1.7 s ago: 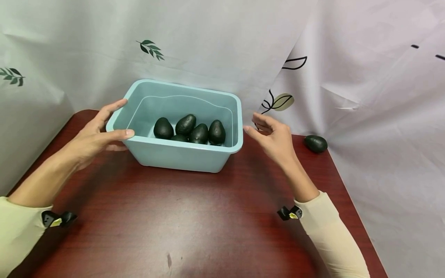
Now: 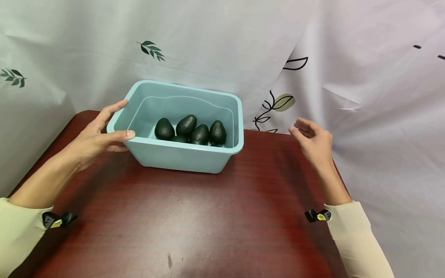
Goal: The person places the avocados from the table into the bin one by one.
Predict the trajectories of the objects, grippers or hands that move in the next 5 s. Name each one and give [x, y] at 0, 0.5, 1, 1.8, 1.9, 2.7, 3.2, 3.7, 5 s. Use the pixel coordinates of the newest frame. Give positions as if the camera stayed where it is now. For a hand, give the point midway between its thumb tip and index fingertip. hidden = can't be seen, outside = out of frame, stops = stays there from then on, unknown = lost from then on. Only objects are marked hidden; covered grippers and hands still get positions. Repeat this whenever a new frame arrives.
dark green avocado: [317, 145] [317, 145] [317, 145] [317, 145] [317, 145] [317, 145] [319, 145] [320, 144] [308, 139]
right hand: [292, 123] [302, 127] [308, 129] [318, 131] [319, 132] [323, 137] [321, 140] [321, 142] [311, 136]

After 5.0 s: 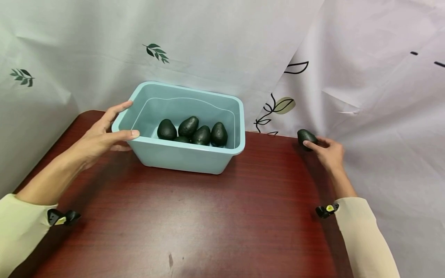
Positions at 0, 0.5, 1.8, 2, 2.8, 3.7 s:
dark green avocado: [307, 140] [297, 135] [265, 122] [263, 120] [256, 112] [237, 112]
right hand: [311, 139] [299, 135] [267, 122] [265, 120] [258, 112] [240, 111]

